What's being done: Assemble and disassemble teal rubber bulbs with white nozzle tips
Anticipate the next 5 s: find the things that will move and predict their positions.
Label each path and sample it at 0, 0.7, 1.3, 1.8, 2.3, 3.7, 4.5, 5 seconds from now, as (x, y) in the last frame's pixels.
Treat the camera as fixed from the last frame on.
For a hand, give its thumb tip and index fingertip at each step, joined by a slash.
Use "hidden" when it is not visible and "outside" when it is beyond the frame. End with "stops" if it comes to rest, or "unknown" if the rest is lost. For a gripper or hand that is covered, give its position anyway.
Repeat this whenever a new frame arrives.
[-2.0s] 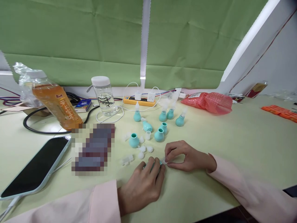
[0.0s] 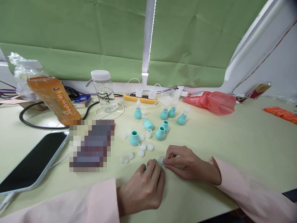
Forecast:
teal rubber bulb: (155, 168) (155, 169) (156, 170) (157, 171) (162, 170) (170, 165) (175, 157) (174, 156)
translucent white nozzle: (161, 161) (161, 160) (161, 161) (162, 162) (165, 157) (162, 156) (162, 149) (161, 148)
left hand: (160, 181)/(161, 174) (161, 181)/(162, 174) (162, 182)/(162, 177) (160, 178)/(160, 180) (164, 173)/(161, 169) (158, 157)/(160, 164) (160, 153)/(162, 155) (160, 153)/(160, 154)
right hand: (168, 165)/(164, 167) (167, 165)/(164, 166) (170, 164)/(166, 167) (168, 159)/(166, 161) (168, 169)/(158, 158) (171, 156)/(168, 164) (171, 154)/(167, 152) (171, 155)/(167, 150)

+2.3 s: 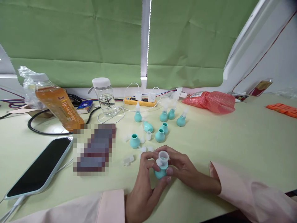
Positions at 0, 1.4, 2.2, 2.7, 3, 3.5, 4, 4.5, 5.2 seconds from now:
teal rubber bulb: (161, 171) (170, 167) (174, 159) (174, 158) (174, 159) (173, 162) (178, 155) (177, 162) (174, 178)
translucent white nozzle: (163, 159) (161, 157) (161, 151) (160, 150) (160, 151) (158, 152) (162, 145) (162, 149) (160, 180)
left hand: (163, 174)/(159, 170) (157, 159)/(159, 165) (159, 155)/(161, 157) (159, 154)/(160, 156) (159, 155)/(159, 157) (158, 156)/(156, 161) (160, 161)/(159, 166) (160, 167)/(157, 171) (170, 183)/(158, 182)
right hand: (167, 170)/(157, 159) (170, 158)/(167, 166) (170, 156)/(166, 154) (170, 156)/(167, 152) (170, 158)/(166, 154) (165, 151)/(167, 159) (170, 143)/(173, 156) (168, 150)/(171, 158) (167, 183)/(167, 181)

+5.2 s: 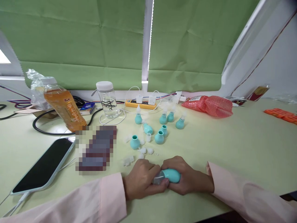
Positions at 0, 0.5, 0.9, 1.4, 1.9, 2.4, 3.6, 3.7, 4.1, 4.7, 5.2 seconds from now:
teal rubber bulb: (171, 176) (171, 176) (172, 149) (166, 154) stops
teal rubber bulb: (180, 125) (180, 125) (180, 125) (180, 125) (180, 125) (190, 160) (180, 171) (178, 170) (177, 173) (176, 173) (178, 177)
translucent white nozzle: (158, 179) (159, 184) (164, 167) hidden hidden hidden hidden hidden hidden hidden hidden
translucent white nozzle: (183, 118) (183, 118) (183, 118) (183, 118) (183, 118) (188, 147) (168, 161) (166, 160) (162, 162) (162, 162) (163, 167)
left hand: (168, 182)/(157, 181) (164, 188)/(157, 191) (162, 172)/(162, 165) (152, 164)/(159, 164) (159, 171)/(161, 169) (161, 177)/(159, 169) (156, 168)/(159, 166) (153, 166)/(159, 162) (155, 171)/(159, 167) (160, 162)/(162, 164) (159, 157)/(161, 163)
right hand: (166, 182)/(166, 180) (174, 196)/(170, 190) (169, 151)/(167, 149) (167, 149)/(167, 140) (174, 130)/(176, 119) (181, 158)/(181, 157) (175, 172)/(171, 174) (175, 172)/(170, 173) (177, 179)/(170, 166) (175, 176)/(168, 166) (176, 181)/(167, 172)

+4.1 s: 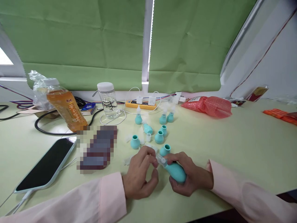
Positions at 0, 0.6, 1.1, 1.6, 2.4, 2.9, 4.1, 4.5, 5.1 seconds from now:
teal rubber bulb: (176, 172) (176, 171) (177, 175) (175, 168) (174, 181) (178, 193) (170, 143) stops
teal rubber bulb: (170, 117) (170, 117) (170, 117) (170, 117) (170, 117) (170, 117) (170, 117) (179, 113) (170, 186)
translucent white nozzle: (161, 160) (162, 160) (162, 165) (158, 159) (165, 183) (167, 187) hidden hidden hidden
translucent white nozzle: (173, 109) (173, 109) (173, 109) (173, 109) (173, 109) (173, 109) (173, 109) (187, 106) (153, 181)
left hand: (155, 169)/(158, 166) (160, 161)/(162, 163) (158, 156)/(160, 161) (147, 151)/(152, 154) (176, 197)/(161, 187) (171, 173)/(159, 194) (149, 165)/(152, 163) (152, 166)/(158, 160) (158, 169)/(147, 184)
right hand: (176, 177)/(169, 165) (174, 174)/(167, 165) (175, 180)/(167, 170) (175, 174)/(167, 161) (166, 187)/(172, 188) (169, 196)/(174, 195) (172, 121)/(171, 113) (176, 118)/(182, 108) (172, 190)/(160, 194)

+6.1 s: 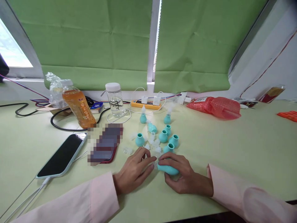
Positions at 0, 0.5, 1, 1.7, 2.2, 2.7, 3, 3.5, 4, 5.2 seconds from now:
teal rubber bulb: (168, 168) (169, 173) (170, 175) (172, 173) (172, 173) (173, 170) (171, 176) (172, 172) (182, 169) (178, 131)
translucent white nozzle: (155, 164) (156, 171) (156, 173) (158, 172) (159, 173) (155, 169) (152, 173) (154, 179) (154, 182) (156, 163)
left hand: (150, 166)/(157, 159) (153, 169)/(156, 171) (154, 168)/(154, 170) (155, 171)/(162, 166) (148, 156)/(150, 157) (155, 176)/(154, 164) (158, 181)/(151, 175) (159, 185)/(155, 181) (160, 187)/(151, 183) (149, 170)/(161, 160)
right hand: (169, 173)/(159, 166) (171, 177)/(162, 176) (171, 178)/(164, 178) (174, 176)/(165, 173) (174, 176)/(166, 174) (169, 176)/(163, 167) (163, 182)/(161, 169) (167, 189)/(159, 175) (185, 176)/(174, 172) (165, 121)/(164, 115)

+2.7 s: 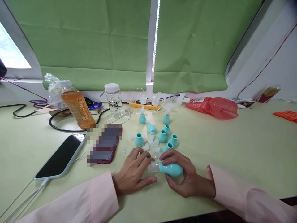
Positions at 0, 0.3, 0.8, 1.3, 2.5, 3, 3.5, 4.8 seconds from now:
teal rubber bulb: (172, 169) (170, 175) (171, 171) (181, 168) (177, 131) stops
teal rubber bulb: (166, 119) (166, 119) (166, 119) (166, 119) (166, 119) (188, 158) (169, 182) (164, 173)
translucent white nozzle: (154, 168) (152, 173) (153, 178) (154, 182) (156, 163) (156, 166) hidden hidden
translucent white nozzle: (168, 111) (168, 111) (168, 111) (168, 111) (168, 110) (178, 141) (156, 172) (156, 161)
left hand: (155, 176)/(154, 164) (158, 181)/(150, 175) (159, 184)/(155, 180) (160, 187)/(151, 183) (149, 170)/(160, 160) (148, 169)/(148, 168) (148, 153)/(143, 172) (153, 163)/(153, 171)
right hand: (168, 175)/(163, 167) (163, 181)/(160, 169) (167, 188)/(159, 174) (184, 174)/(173, 171) (164, 121)/(163, 115) (176, 154)/(177, 157) (167, 187)/(162, 190) (160, 180)/(163, 163)

